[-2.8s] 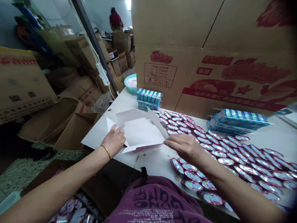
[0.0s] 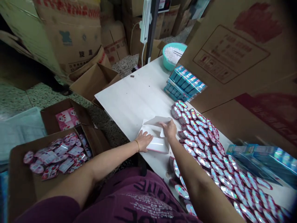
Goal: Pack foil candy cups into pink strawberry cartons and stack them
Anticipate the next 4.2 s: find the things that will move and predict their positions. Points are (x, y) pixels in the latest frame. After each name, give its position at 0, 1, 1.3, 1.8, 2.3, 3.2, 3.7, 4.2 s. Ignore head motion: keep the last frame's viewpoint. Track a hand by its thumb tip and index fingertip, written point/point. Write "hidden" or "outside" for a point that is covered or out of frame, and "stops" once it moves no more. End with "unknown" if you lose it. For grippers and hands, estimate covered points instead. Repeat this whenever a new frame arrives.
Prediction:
pink strawberry carton: (155, 135) (155, 136) (154, 137) (151, 143) (150, 142) (146, 134) (144, 128) (141, 126)
left hand: (146, 151)/(153, 138) (143, 136)/(146, 128) (147, 133)/(151, 131) (143, 133)/(141, 127) (143, 132)/(142, 128) (135, 135)/(126, 119) (130, 124)/(129, 127) (129, 121)/(126, 126)
right hand: (162, 121)/(166, 120) (167, 131)/(168, 131) (167, 133)/(167, 134) (163, 150)/(163, 137) (154, 146)/(152, 145) (152, 151)/(147, 145) (151, 134)/(152, 128) (151, 128)/(151, 124)

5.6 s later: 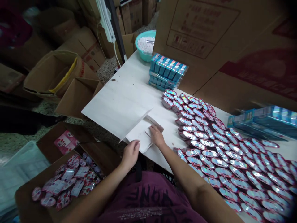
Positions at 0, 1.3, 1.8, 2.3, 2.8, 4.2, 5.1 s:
pink strawberry carton: (142, 131) (146, 134) (144, 123) (144, 123) (144, 123) (151, 113) (152, 110)
oval foil candy cup: hidden (183, 156) (183, 156) (178, 156) (158, 139) hidden hidden
bunch of foil candy cups: hidden hidden (192, 170) (192, 172) (175, 161) (157, 115) (157, 118)
left hand: (139, 143)/(139, 141) (149, 143)/(153, 134) (167, 153)/(175, 147) (174, 158)/(173, 153) (158, 143)/(158, 137) (149, 114)/(146, 112) unknown
right hand: (154, 134)/(149, 128) (159, 146)/(155, 140) (178, 162)/(192, 153) (183, 173)/(189, 161) (174, 166)/(172, 153) (187, 159)/(180, 149) (166, 124)/(166, 121)

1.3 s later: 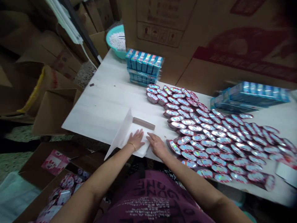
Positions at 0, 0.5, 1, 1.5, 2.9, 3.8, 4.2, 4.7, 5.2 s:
pink strawberry carton: (135, 135) (130, 124) (130, 124) (130, 124) (137, 112) stops
oval foil candy cup: (174, 147) (174, 147) (170, 148) (147, 137) hidden hidden hidden hidden hidden
bunch of foil candy cups: hidden (184, 157) (185, 159) (167, 154) (142, 113) (144, 115) stops
left hand: (141, 142)/(143, 132) (158, 148)/(165, 140) (167, 150)/(165, 145) (148, 141)/(146, 135) (134, 113)/(131, 112) unknown
right hand: (151, 143)/(145, 138) (171, 153)/(182, 141) (177, 162)/(181, 149) (167, 159)/(163, 147) (178, 148)/(170, 141) (152, 120)/(153, 116) (160, 133)/(167, 122) (211, 180)/(222, 165) (204, 172)/(208, 161)

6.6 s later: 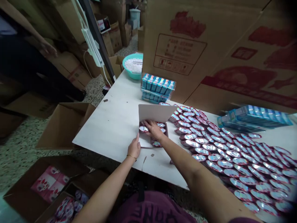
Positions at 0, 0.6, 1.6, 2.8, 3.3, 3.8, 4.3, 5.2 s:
pink strawberry carton: (152, 127) (154, 130) (154, 130) (154, 129) (152, 131) (154, 139) (153, 135) (154, 133)
pair of foil candy cups: hidden (180, 160) (165, 162) (148, 140) (147, 140) hidden hidden hidden
left hand: (140, 143)/(139, 133) (179, 166)/(177, 154) (147, 169)/(149, 163) (145, 129)/(144, 124) (141, 126)/(139, 120) (148, 146)/(150, 131) (145, 147)/(150, 132) (142, 143)/(138, 145)
right hand: (146, 133)/(143, 122) (203, 161)/(199, 153) (169, 169)/(163, 155) (163, 133)/(162, 129) (165, 127)/(164, 120) (158, 149)/(153, 132) (159, 146)/(153, 134) (170, 142)/(169, 145)

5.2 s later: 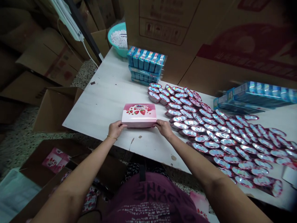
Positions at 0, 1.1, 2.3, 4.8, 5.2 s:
pink strawberry carton: (139, 115) (142, 116) (142, 115) hidden (105, 107)
pink strawberry carton: (290, 173) hidden hidden hidden outside
left hand: (126, 125)/(123, 127) (128, 127)/(126, 129) (132, 126)/(128, 115) outside unknown
right hand: (155, 125)/(154, 127) (156, 126)/(157, 128) (156, 127)/(158, 121) outside outside

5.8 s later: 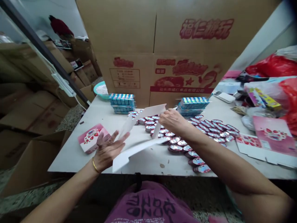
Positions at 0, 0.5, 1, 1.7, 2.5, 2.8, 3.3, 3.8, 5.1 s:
pink strawberry carton: (139, 136) (130, 143) (131, 146) (138, 146) (140, 150) (138, 153) (141, 152) (140, 151) (143, 158)
left hand: (119, 148)/(126, 148) (131, 164)/(126, 159) (132, 160)/(131, 149) (139, 161)/(138, 147) (134, 150)/(134, 144) (127, 148)/(119, 142) (134, 148)/(130, 140) (133, 147)/(129, 143) (138, 151)/(138, 146)
right hand: (162, 121)/(162, 125) (142, 153)/(136, 150) (136, 146)/(136, 148) (143, 141)/(145, 133) (147, 140)/(146, 140) (149, 147)/(140, 145) (150, 148)/(142, 141) (141, 145)/(139, 138) (147, 151)/(142, 145)

